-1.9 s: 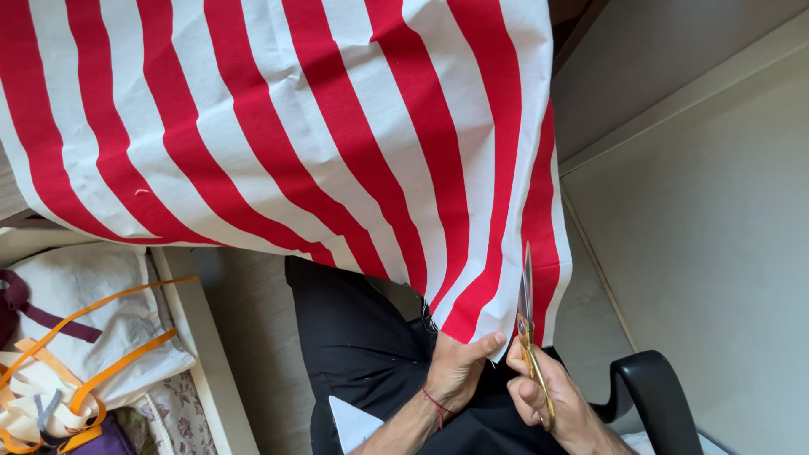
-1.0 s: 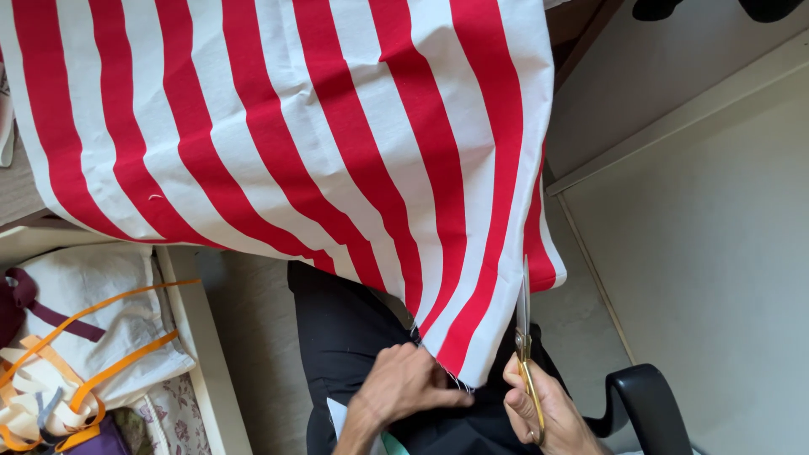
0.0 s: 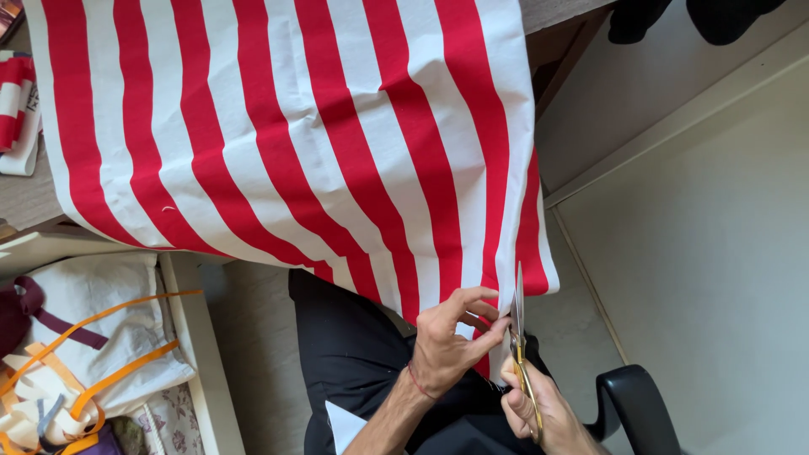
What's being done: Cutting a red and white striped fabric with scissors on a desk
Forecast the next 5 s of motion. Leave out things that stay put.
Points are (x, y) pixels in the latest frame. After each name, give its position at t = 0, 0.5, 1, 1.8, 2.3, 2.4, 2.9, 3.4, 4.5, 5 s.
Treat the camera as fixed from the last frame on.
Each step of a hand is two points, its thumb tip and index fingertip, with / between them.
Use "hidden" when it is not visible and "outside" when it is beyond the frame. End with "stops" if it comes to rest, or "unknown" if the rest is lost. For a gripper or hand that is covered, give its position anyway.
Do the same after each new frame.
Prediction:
gold-handled scissors: (518, 346) (521, 347) (520, 348) (525, 346) (527, 341) (527, 341) (527, 339) (527, 335) (532, 331) (529, 324)
left hand: (509, 319)/(496, 296) (508, 327)/(500, 303) (508, 329)/(501, 302) (505, 332)/(506, 306) (508, 334)/(509, 314) (506, 334)/(509, 313) (503, 334)/(508, 315) (507, 338)/(509, 318) (507, 347)/(509, 330) (505, 343)/(507, 327)
right hand: (511, 393)/(514, 395) (508, 395)/(512, 395) (507, 394)/(513, 398) (513, 387)/(517, 394) (518, 389)/(522, 386) (516, 388)/(523, 386) (518, 384)/(520, 386) (512, 377)/(519, 382) (526, 378)/(526, 376) (521, 368)/(517, 367)

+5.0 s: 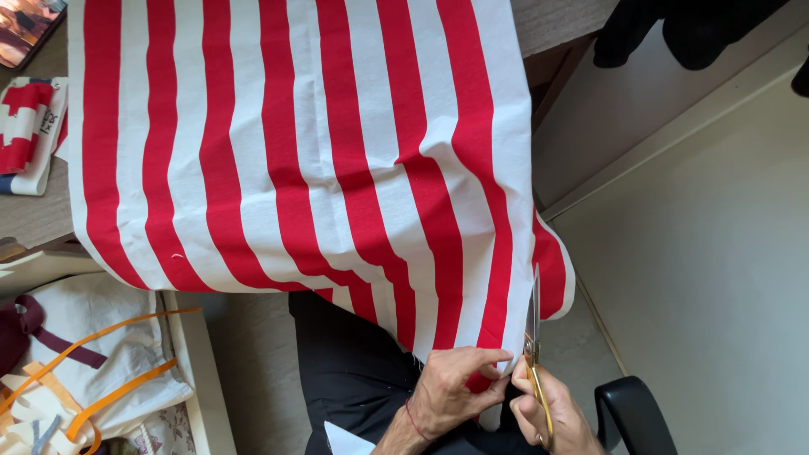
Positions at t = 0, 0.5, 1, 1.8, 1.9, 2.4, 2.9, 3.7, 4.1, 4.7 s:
gold-handled scissors: (532, 354) (533, 340) (534, 333) (533, 332) (532, 332) (532, 331) (536, 329) (532, 326) stops
left hand: (509, 375)/(510, 359) (507, 369)/(508, 353) (507, 366)/(509, 351) (505, 367)/(506, 354) (505, 367)/(506, 354) (503, 366)/(504, 353) (503, 372)/(507, 357) (497, 381)/(501, 362) (496, 386)/(501, 365) (494, 385)/(497, 372)
right hand: (524, 400)/(520, 397) (521, 391)/(529, 386) (531, 386)/(530, 377) (530, 390)/(528, 375) (529, 388)/(528, 374) (523, 378)/(528, 374) (528, 377)/(516, 370) (538, 377)/(522, 374) (513, 377)/(505, 378) (523, 380)/(519, 374)

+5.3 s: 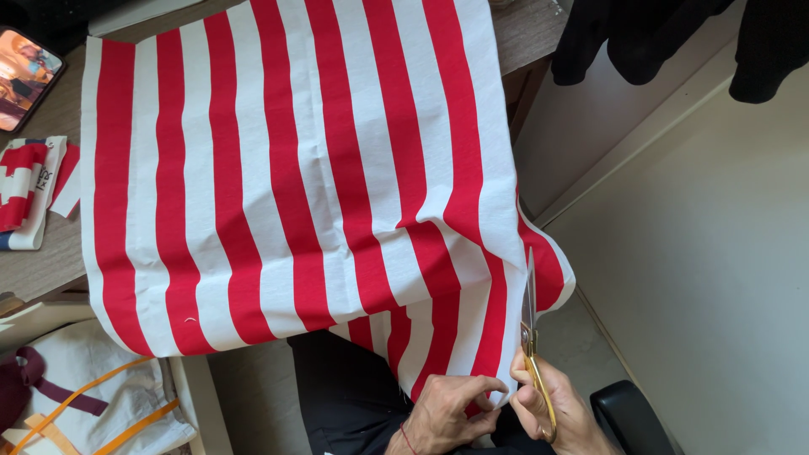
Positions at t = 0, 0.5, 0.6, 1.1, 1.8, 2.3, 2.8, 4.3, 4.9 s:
left hand: (497, 408)/(503, 393) (492, 408)/(503, 395) (495, 409)/(503, 396) (492, 410)/(504, 396) (519, 292)/(503, 276) (495, 288)/(504, 271) (505, 306)/(495, 325) (497, 317)/(487, 333) (501, 316)/(493, 323)
right hand: (520, 391)/(527, 392) (536, 396)/(528, 387) (536, 393)/(530, 386) (529, 382)/(531, 387) (532, 386)/(537, 393) (525, 392)/(521, 393) (528, 392)/(515, 393) (523, 384)/(517, 397) (513, 388)/(491, 393)

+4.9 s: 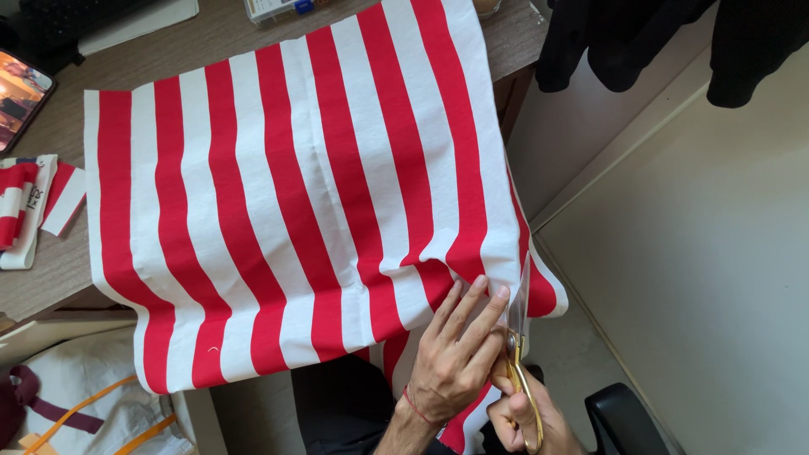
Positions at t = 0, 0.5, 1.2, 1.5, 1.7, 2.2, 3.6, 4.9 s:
gold-handled scissors: (516, 345) (509, 345) (511, 335) (500, 333) (500, 336) (495, 342) (510, 336) (539, 348)
left hand: (504, 332)/(496, 337) (503, 331)/(492, 338) (499, 327)/(493, 331) (500, 325)/(482, 340) (498, 326)/(485, 343) (491, 326)/(483, 329) (486, 331)/(478, 343) (539, 305)/(524, 282)
right hand: (516, 399)/(493, 403) (509, 398)/(499, 406) (513, 389)/(499, 397) (505, 389)/(487, 394) (508, 392)/(489, 396) (510, 405)/(478, 400) (516, 378)/(502, 384) (540, 402)/(518, 395)

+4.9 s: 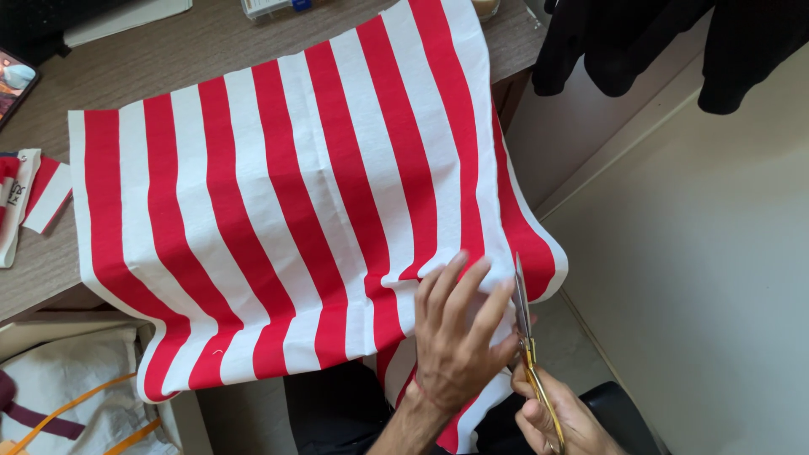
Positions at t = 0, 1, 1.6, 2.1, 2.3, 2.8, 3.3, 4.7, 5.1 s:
gold-handled scissors: (528, 349) (547, 360) (557, 363) (556, 362) (553, 360) (548, 358) (541, 353) (522, 334) (524, 331)
left hand: (525, 307)/(510, 284) (513, 323)/(527, 314) (517, 320)/(530, 324) (523, 325)/(527, 327) (527, 333)/(527, 332) (522, 335)/(519, 337) (520, 341)/(512, 341) (502, 359)/(499, 353) (501, 362)/(503, 352)
right hand: (530, 403)/(509, 397) (552, 416)/(548, 420) (564, 423)/(564, 423) (558, 419)/(559, 423) (562, 417)/(563, 419) (554, 413)/(542, 419) (547, 407)/(537, 409) (519, 382)/(513, 397) (520, 380)/(514, 393)

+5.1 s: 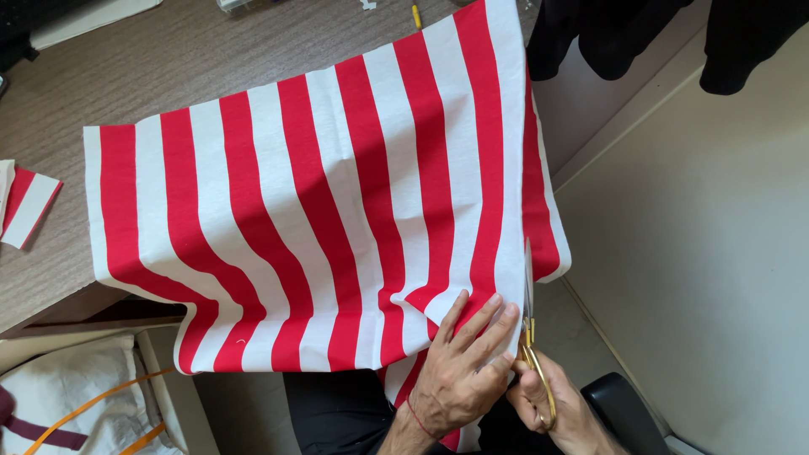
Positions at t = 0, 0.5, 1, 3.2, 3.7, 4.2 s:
large red and white striped fabric: (349, 234) (352, 234) (369, 213) hidden hidden (345, 320)
gold-handled scissors: (528, 329) (532, 324) (527, 306) hidden hidden (420, 302)
bunch of folded fabric scraps: (20, 203) (20, 203) (20, 203) outside outside outside
left hand: (512, 364)/(514, 354) (517, 370)/(511, 362) (364, 172)/(334, 113) outside outside outside
right hand: (526, 377)/(519, 389) (519, 366)/(510, 379) (519, 347)/(502, 315) unknown

